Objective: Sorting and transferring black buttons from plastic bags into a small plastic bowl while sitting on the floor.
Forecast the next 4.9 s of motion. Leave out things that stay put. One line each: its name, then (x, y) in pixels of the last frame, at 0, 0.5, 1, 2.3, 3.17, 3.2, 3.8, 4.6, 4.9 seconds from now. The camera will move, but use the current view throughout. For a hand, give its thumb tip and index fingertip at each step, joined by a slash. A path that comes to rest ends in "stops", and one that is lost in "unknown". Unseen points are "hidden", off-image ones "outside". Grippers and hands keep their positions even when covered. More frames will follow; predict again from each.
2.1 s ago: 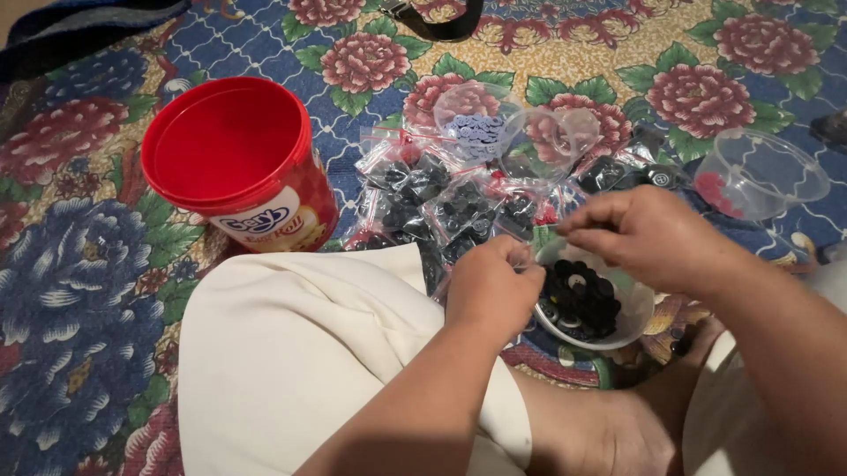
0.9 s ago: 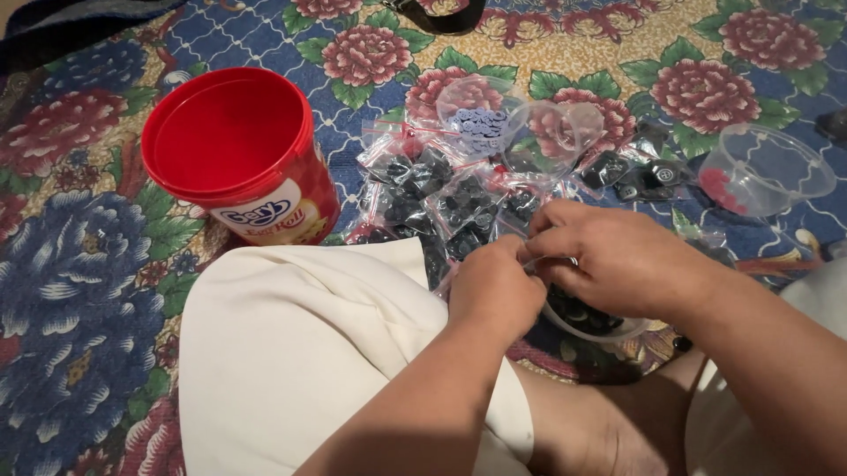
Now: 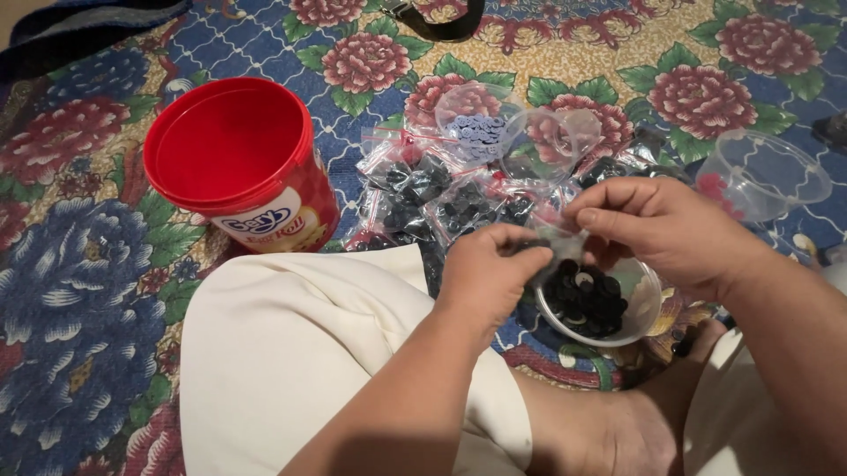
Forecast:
small zip bag of black buttons: (553, 243) (528, 242) (537, 258) (525, 259) (532, 269) (533, 269) (534, 274) (535, 282) (537, 286)
left hand: (547, 254)/(541, 241) (553, 242)/(544, 236) (546, 267)/(538, 259) (544, 267)/(534, 259) (540, 286)/(533, 275) (539, 286)/(534, 275) (550, 287)/(542, 275) (543, 247)/(531, 248) (539, 240)/(541, 239)
right hand: (579, 219)/(563, 225) (571, 296)/(571, 289) (561, 260)/(556, 260) (571, 304)/(572, 296) (567, 246)/(566, 250) (568, 240)/(569, 247) (555, 271)/(546, 272) (552, 243)/(551, 257) (549, 247)/(566, 272)

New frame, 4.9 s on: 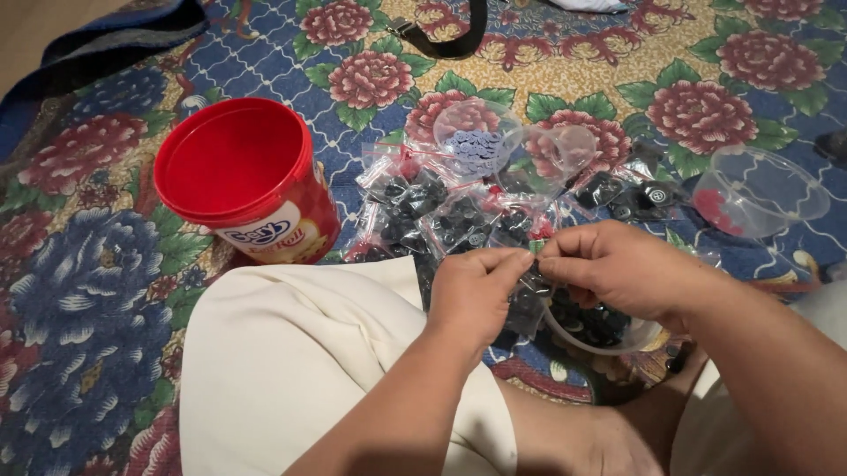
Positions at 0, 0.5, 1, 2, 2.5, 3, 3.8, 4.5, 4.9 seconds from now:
clear plastic bowl of black buttons: (600, 321) (600, 321) (600, 321) (600, 321) (600, 321) (600, 321) (600, 321) (545, 290) (519, 242)
small zip bag of black buttons: (525, 301) (524, 306) (522, 291) (522, 291) (534, 279) (523, 279) (524, 280) (631, 173) (631, 173)
left hand: (528, 256)/(531, 255) (531, 253)/(533, 253) (529, 248)/(526, 253) (528, 253)/(527, 256) (522, 241)/(524, 259) (514, 240)/(520, 245) (515, 243)/(517, 244) (484, 300)/(515, 288) (466, 257)/(480, 241)
right hand: (537, 264)/(553, 288) (536, 280)/(540, 288) (536, 275)/(556, 275) (534, 259)/(549, 280) (536, 243)/(536, 252) (528, 242)/(536, 253) (532, 245)/(528, 255) (621, 250)/(610, 260) (586, 273)/(581, 268)

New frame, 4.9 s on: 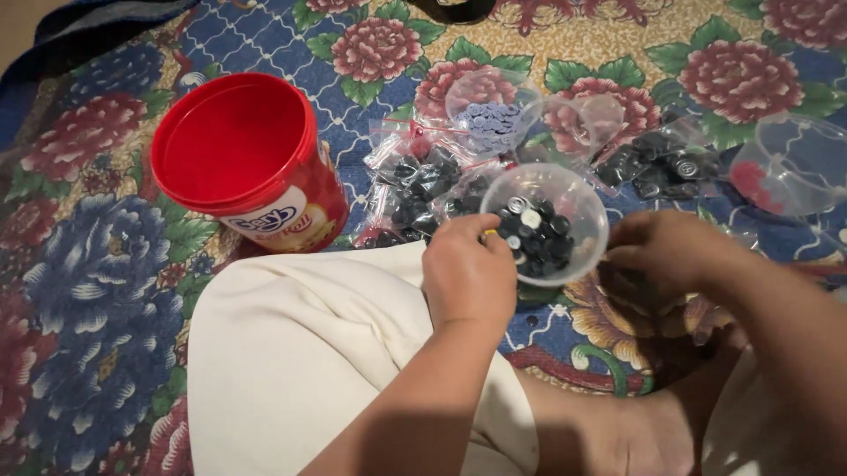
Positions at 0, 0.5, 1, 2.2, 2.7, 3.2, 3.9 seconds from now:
clear plastic bowl of black buttons: (544, 225) (595, 260) (621, 275) hidden hidden hidden hidden
left hand: (484, 240)/(498, 222) (541, 259)/(539, 235) (699, 207)/(680, 170) outside outside outside outside
right hand: (612, 255)/(605, 249) (637, 242)/(621, 243) (755, 193)/(737, 179) outside outside outside outside

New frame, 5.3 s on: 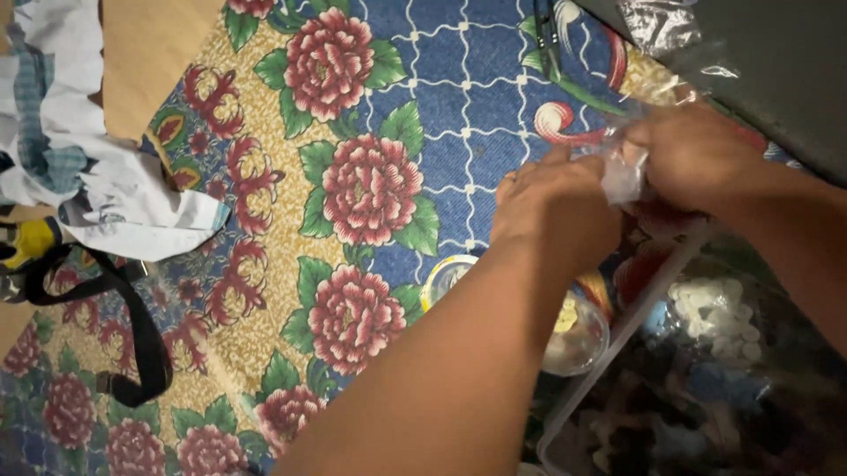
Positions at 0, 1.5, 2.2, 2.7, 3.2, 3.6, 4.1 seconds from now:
bunch of empty clear plastic bags: (625, 161) (612, 137) (542, 218) (553, 196) (491, 286) outside outside
small empty clear zip bag: (659, 24) (659, 24) (659, 24) (591, 15) (598, 148) hidden hidden
left hand: (590, 201)/(595, 164) (616, 175)/(600, 115) (508, 188)/(499, 165) (523, 132)/(510, 129) (426, 222)/(433, 220) outside/(332, 457) unknown
right hand: (638, 159)/(629, 167) (636, 151)/(632, 138) (556, 152)/(539, 130) (556, 135)/(586, 65) (574, 179)/(605, 199) outside outside

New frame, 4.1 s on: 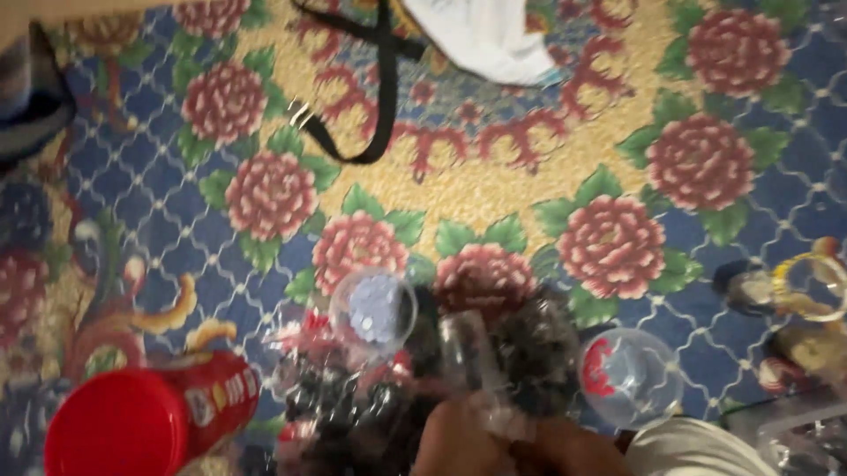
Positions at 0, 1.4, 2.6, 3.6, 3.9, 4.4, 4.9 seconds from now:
bunch of empty clear plastic bags: (483, 390) outside outside outside outside outside outside
right hand: (517, 423)/(500, 433) outside outside outside outside outside outside

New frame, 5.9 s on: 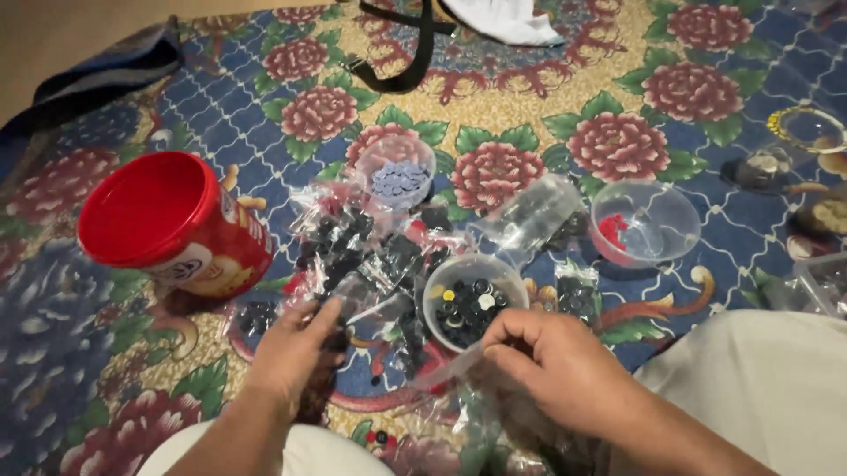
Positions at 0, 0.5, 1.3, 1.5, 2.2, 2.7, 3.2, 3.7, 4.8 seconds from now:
bunch of empty clear plastic bags: (470, 410) (460, 419) (482, 385) (484, 388) (481, 396) (475, 413) (490, 403) stops
left hand: (344, 314)/(349, 324) (397, 452)/(375, 419) (377, 439)/(378, 435) (359, 375)/(363, 377) (494, 414)/(488, 332) (468, 394)/(473, 365) (438, 341)/(430, 334) (445, 357)/(445, 334) (441, 364)/(438, 344)
right hand: (489, 352)/(486, 365) (507, 354)/(503, 368) (507, 326)/(505, 338) (510, 323)/(505, 335) (482, 390)/(480, 386) (458, 388)/(463, 387) (541, 306)/(526, 285) (494, 343)/(482, 331) (489, 321)/(496, 330)

